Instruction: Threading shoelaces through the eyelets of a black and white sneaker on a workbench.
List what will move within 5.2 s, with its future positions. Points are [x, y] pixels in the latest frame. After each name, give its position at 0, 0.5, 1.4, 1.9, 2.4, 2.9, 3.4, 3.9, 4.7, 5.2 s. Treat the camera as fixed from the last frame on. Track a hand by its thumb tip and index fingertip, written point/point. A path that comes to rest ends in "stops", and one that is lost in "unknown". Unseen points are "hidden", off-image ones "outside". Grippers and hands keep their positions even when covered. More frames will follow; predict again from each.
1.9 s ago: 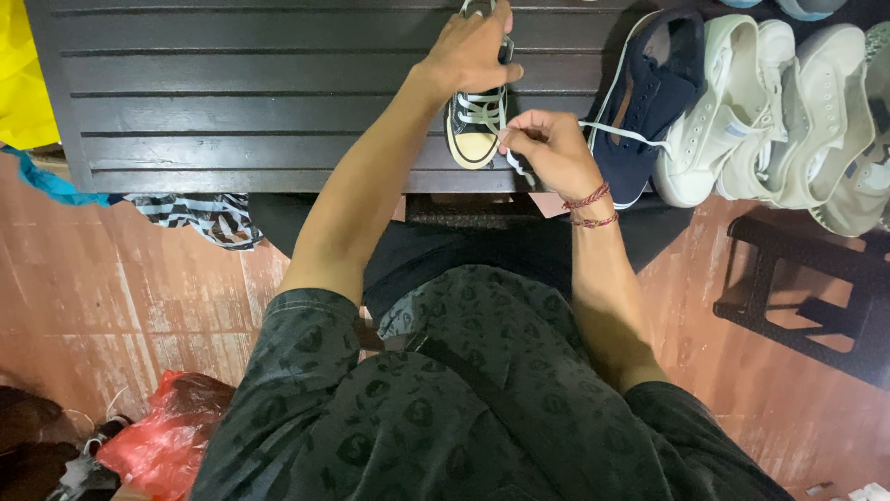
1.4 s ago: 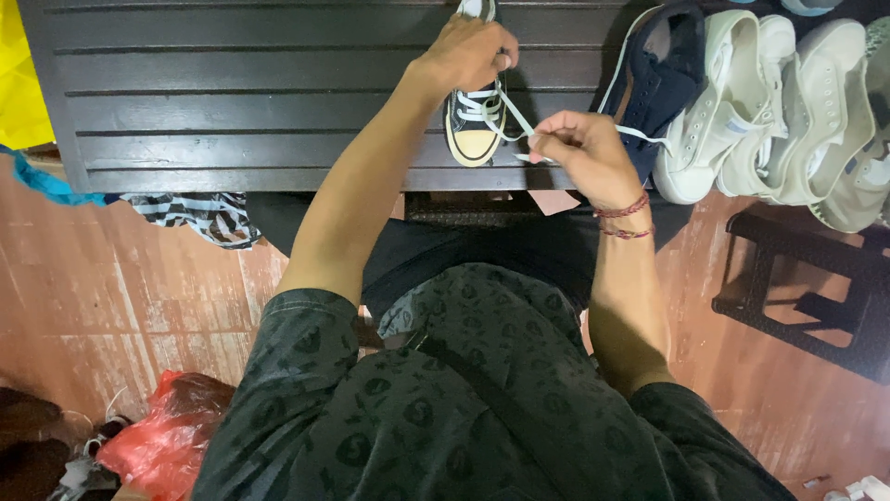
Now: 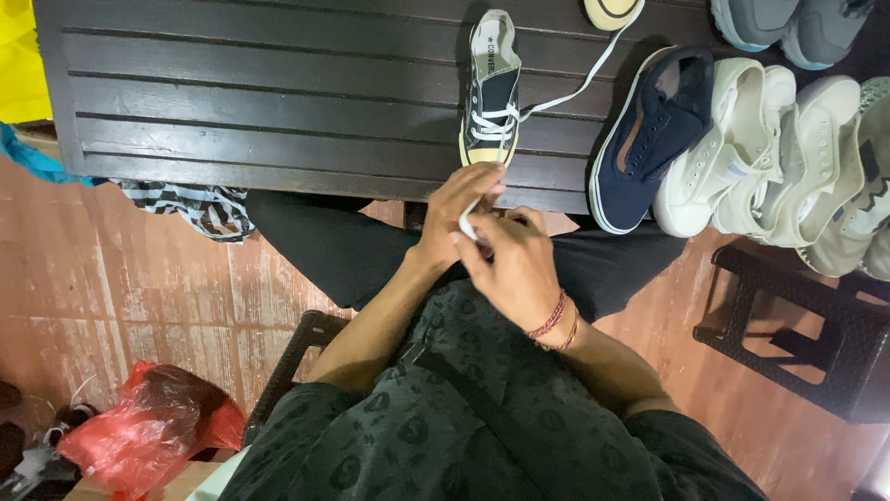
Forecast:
white shoelace: [506, 122] [485, 127] [466, 152] [470, 166] [484, 132] [481, 127] [480, 129] [490, 120] [510, 113] [512, 128]
left hand: [499, 193]/[505, 170] [406, 169]/[425, 153] [339, 129]/[354, 132] [289, 123]/[301, 118] [442, 104]/[446, 105] [461, 98]/[470, 106] [467, 91]/[476, 101] [433, 111]/[445, 124] [476, 155]/[473, 116] [498, 168]/[462, 112]
right hand: [454, 234]/[468, 222] [376, 305]/[358, 278] [457, 167]/[452, 169] [468, 184]/[469, 191] [495, 107]/[489, 99] [490, 110]/[481, 100] [489, 110]/[478, 105] [535, 108]/[530, 113] [624, 170]/[612, 181] [671, 303]/[661, 301]

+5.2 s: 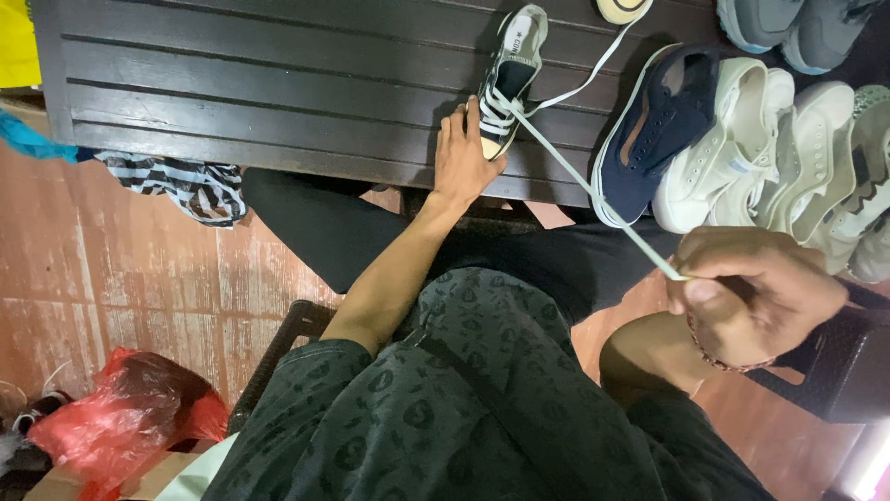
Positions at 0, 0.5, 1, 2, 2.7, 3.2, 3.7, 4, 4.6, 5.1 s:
black and white sneaker: [510, 81] [510, 77] [514, 81] [509, 84] [506, 125] [507, 85] [507, 100] stops
white shoelace: [520, 116] [500, 104] [511, 106] [510, 106] [487, 116] [491, 100] [478, 102] [483, 108] [492, 114] [491, 116]
left hand: [504, 156]/[471, 97] [514, 153]/[473, 96] [502, 100]/[494, 79] [436, 127]/[436, 120] [513, 99]/[510, 112] [433, 74]/[442, 58] [316, 39]/[328, 26] [338, 4]/[349, 1] [494, 68]/[495, 80] [497, 65]/[492, 74]
right hand: [696, 276]/[684, 276] [348, 270]/[320, 247] [523, 119]/[532, 114] [656, 177]/[648, 184] unknown

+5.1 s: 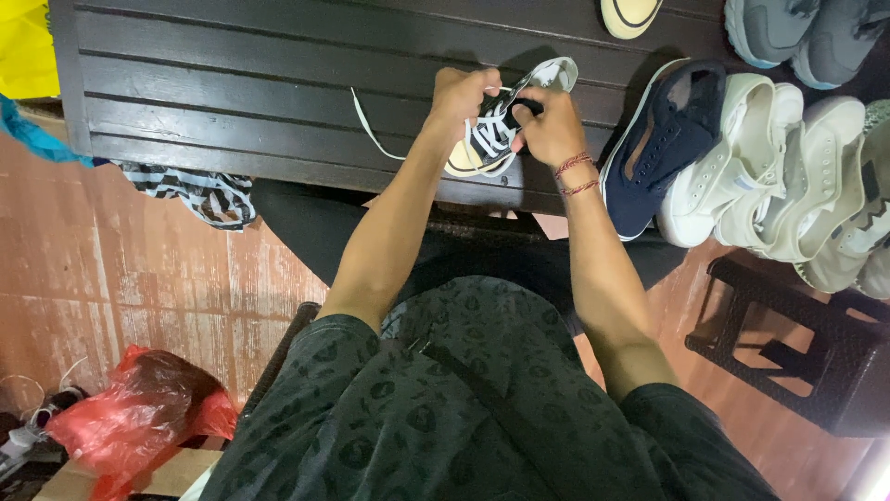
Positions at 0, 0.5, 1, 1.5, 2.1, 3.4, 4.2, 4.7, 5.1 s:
black and white sneaker: [509, 118] [510, 116] [509, 117] [511, 117] [524, 108] [499, 111] stops
white shoelace: [491, 132] [492, 129] [490, 135] [494, 129] [516, 120] [471, 114] [503, 130] [498, 126] [518, 130]
left hand: [496, 84]/[491, 93] [496, 92]/[491, 97] [506, 86]/[505, 94] [497, 90]/[501, 93] [505, 147]/[501, 81] [399, 111]/[415, 106] [486, 121]/[481, 108] [399, 128]/[401, 129] [488, 120]/[494, 102]
right hand: [518, 107]/[506, 106] [518, 106]/[507, 103] [520, 105]/[509, 108] [549, 134]/[541, 150] [606, 225]/[602, 247] [478, 133]/[486, 148] [569, 167]/[569, 171] [651, 172]/[643, 172] [717, 187]/[714, 184]

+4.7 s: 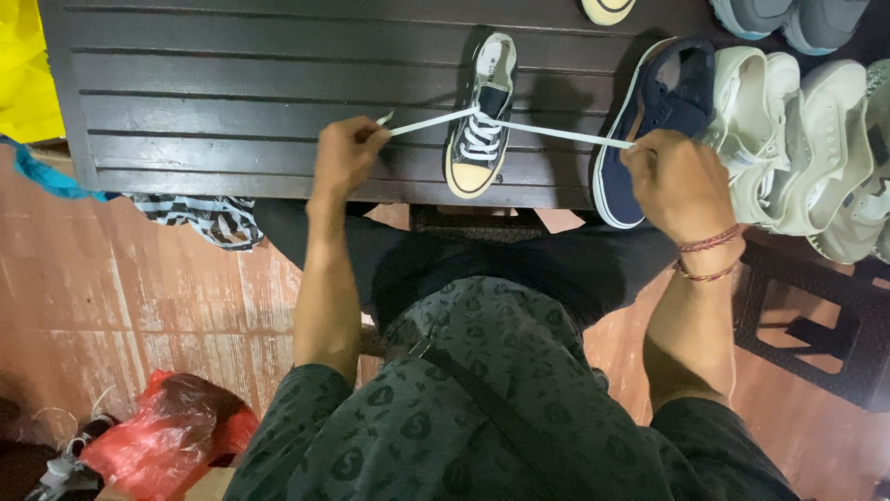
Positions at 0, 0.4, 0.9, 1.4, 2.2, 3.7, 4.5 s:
white shoelace: [483, 124] [503, 126] [518, 133] [511, 135] [498, 147] [495, 152] [487, 145]
left hand: [386, 136]/[388, 136] [473, 119]/[477, 101] [497, 126]/[500, 133] [492, 113]/[487, 129] [493, 112]/[494, 111] [489, 112]/[488, 118] [486, 129]/[488, 112]
right hand: [639, 155]/[632, 156] [708, 164]/[706, 161] [751, 155]/[767, 159] [739, 99]/[748, 86] [529, 108]/[540, 108] [510, 116]/[500, 98] [501, 109]/[489, 118]

